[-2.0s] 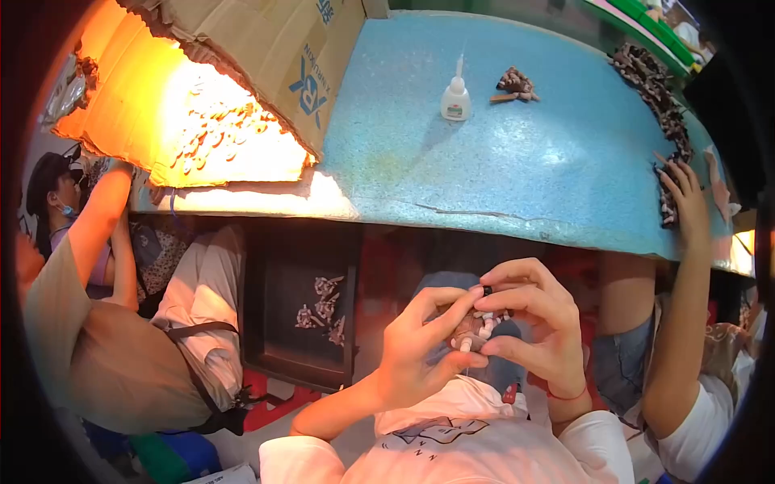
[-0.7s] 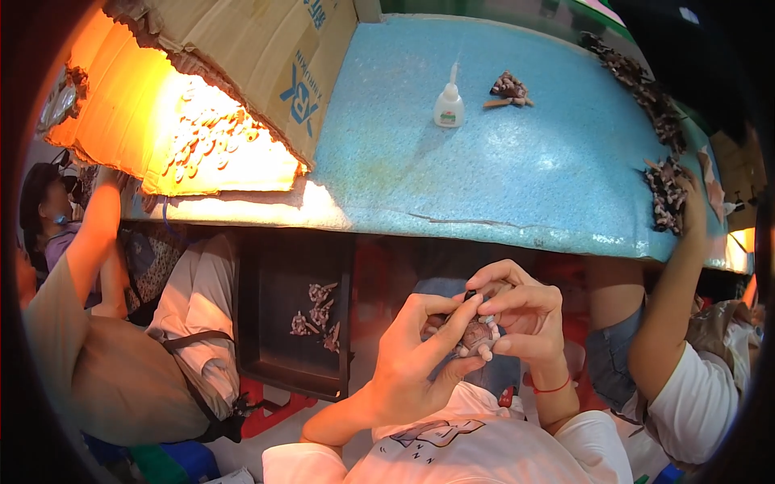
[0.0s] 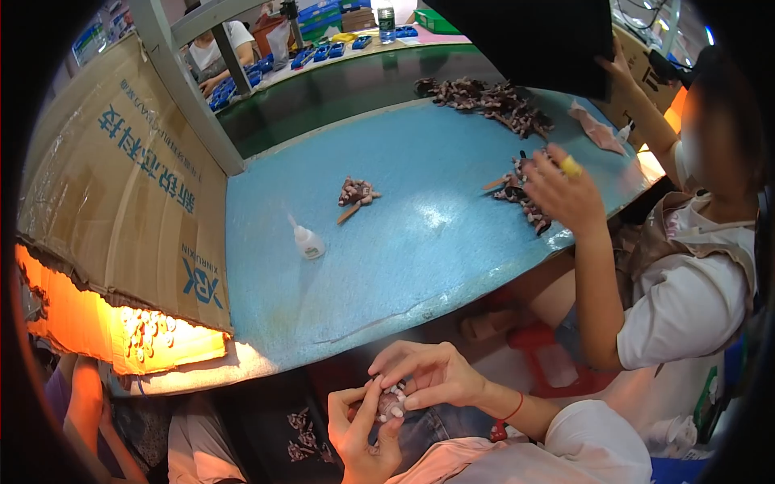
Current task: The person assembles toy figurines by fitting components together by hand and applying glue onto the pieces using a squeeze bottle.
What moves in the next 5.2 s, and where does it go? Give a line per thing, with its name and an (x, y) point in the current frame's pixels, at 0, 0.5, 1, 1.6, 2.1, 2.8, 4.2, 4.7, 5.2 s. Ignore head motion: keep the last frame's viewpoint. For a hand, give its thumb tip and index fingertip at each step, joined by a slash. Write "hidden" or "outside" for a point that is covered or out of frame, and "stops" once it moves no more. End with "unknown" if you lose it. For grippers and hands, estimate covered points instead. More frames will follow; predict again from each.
brown and white toy figurine: (390, 403) (394, 401) (398, 402) (398, 405) (398, 403) (409, 402) (420, 387) (423, 378) (416, 385)
left hand: (396, 413)/(382, 384) (396, 411)/(386, 382) (401, 411)/(389, 385) (404, 416)/(393, 390) (403, 415)/(391, 387) (427, 416)/(397, 381) (425, 403)/(393, 376) unknown

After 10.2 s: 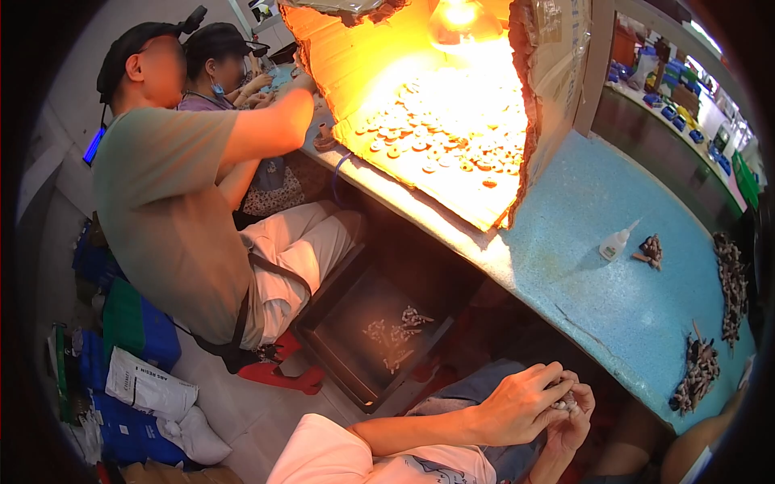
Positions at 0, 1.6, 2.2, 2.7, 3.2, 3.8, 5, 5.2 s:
brown and white toy figurine: (564, 402) (563, 403) (563, 400) (562, 408) (572, 390) (580, 396) (548, 404) (524, 398)

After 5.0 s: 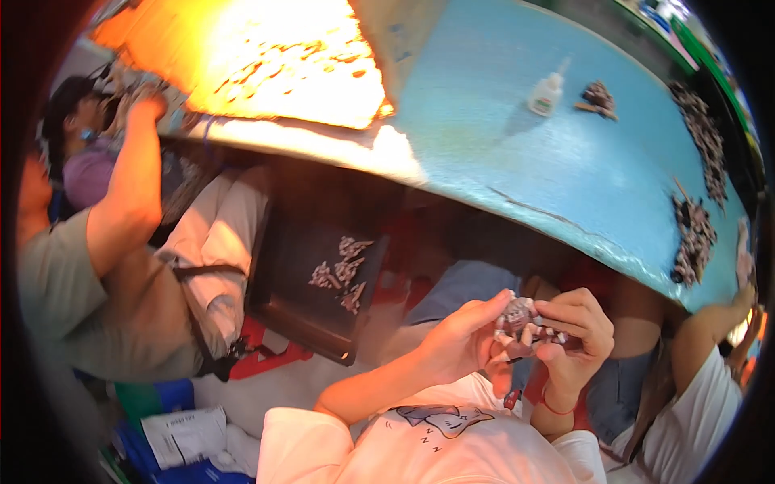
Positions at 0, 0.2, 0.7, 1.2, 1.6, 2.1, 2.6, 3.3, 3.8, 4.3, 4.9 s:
brown and white toy figurine: (521, 327) (490, 324) (332, 261) (325, 259) stops
brown and white toy figurine: (597, 100) (597, 100) (597, 100) (597, 100) (597, 100) (597, 100) (622, 190) (506, 276) (485, 277) (454, 268) (425, 292)
white glue squeeze bottle: (546, 96) (546, 96) (546, 96) (546, 96) (546, 96) (546, 96) (546, 96) (546, 96) (549, 100) (625, 221) (584, 376)
left hand: (492, 281)/(526, 329) (462, 282)/(496, 320) (327, 250)/(335, 257) (313, 264)/(310, 255) (384, 270)/(388, 253) (465, 309)/(478, 298) (496, 303)/(503, 270) (487, 291)/(502, 266) (462, 297)/(476, 272) (457, 303)/(439, 257) (443, 301)/(405, 300)
right hand: (517, 366)/(540, 307) (502, 357)/(531, 275) (495, 303)/(500, 258) (498, 302)/(503, 266) (561, 282)/(569, 254) (604, 114)/(605, 80) (616, 216)/(623, 142) (590, 174)/(591, 127) (543, 115)/(550, 94) (610, 233)/(621, 211) (550, 409)/(596, 350)

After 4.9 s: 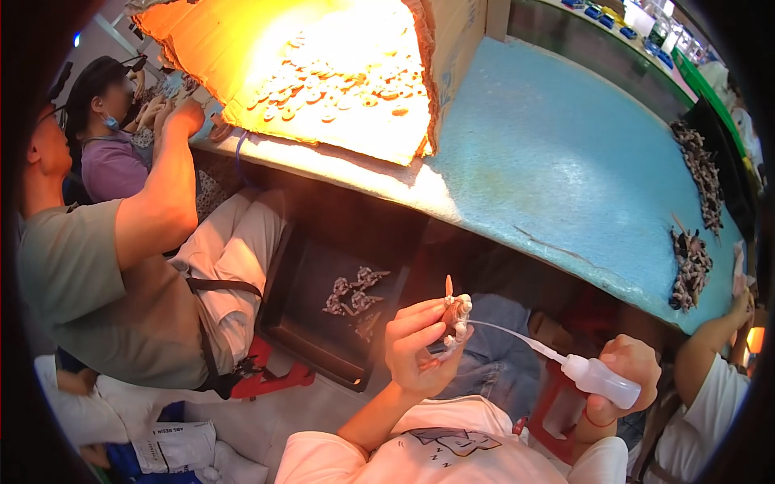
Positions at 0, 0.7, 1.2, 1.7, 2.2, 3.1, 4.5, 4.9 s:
brown and white toy figurine: (455, 318) (450, 319) (450, 320) (451, 320) (450, 321) (447, 322) (441, 338) (440, 344)
white glue squeeze bottle: (601, 380) (578, 394) (574, 399) (572, 401) (568, 402) (579, 401) (576, 411) (572, 416)
left hand: (469, 328)/(441, 324) (454, 324)/(440, 326) (462, 325)/(443, 331) (462, 325)/(443, 331) (461, 325)/(442, 333) (460, 329)/(434, 331) (461, 350)/(418, 336) (445, 357)/(405, 341)
right hand: (570, 415)/(607, 362) (542, 425)/(586, 381) (538, 430)/(586, 379) (534, 430)/(582, 385) (535, 430)/(579, 387) (539, 426)/(587, 384) (543, 436)/(586, 391) (536, 440)/(578, 403)

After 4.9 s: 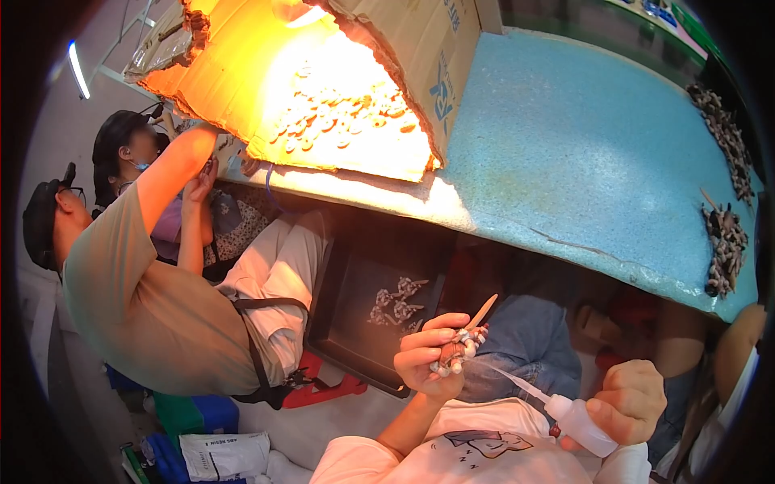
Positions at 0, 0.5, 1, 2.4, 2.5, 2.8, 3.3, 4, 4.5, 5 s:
white glue squeeze bottle: (581, 425) (581, 425) (574, 421) (586, 409) (585, 409) (582, 406) (580, 405) (580, 405) (583, 418) (569, 414)
left hand: (462, 364)/(425, 349) (459, 363)/(425, 348) (470, 358)/(425, 346) (480, 359)/(434, 347) stops
right hand: (547, 447)/(586, 411) (545, 450)/(588, 412) (543, 446)/(584, 407) (547, 430)/(590, 394) (547, 429)/(591, 394) (550, 417)/(589, 387) (550, 415)/(587, 390) (549, 419)/(587, 389) (553, 444)/(593, 396) (535, 441)/(575, 401)

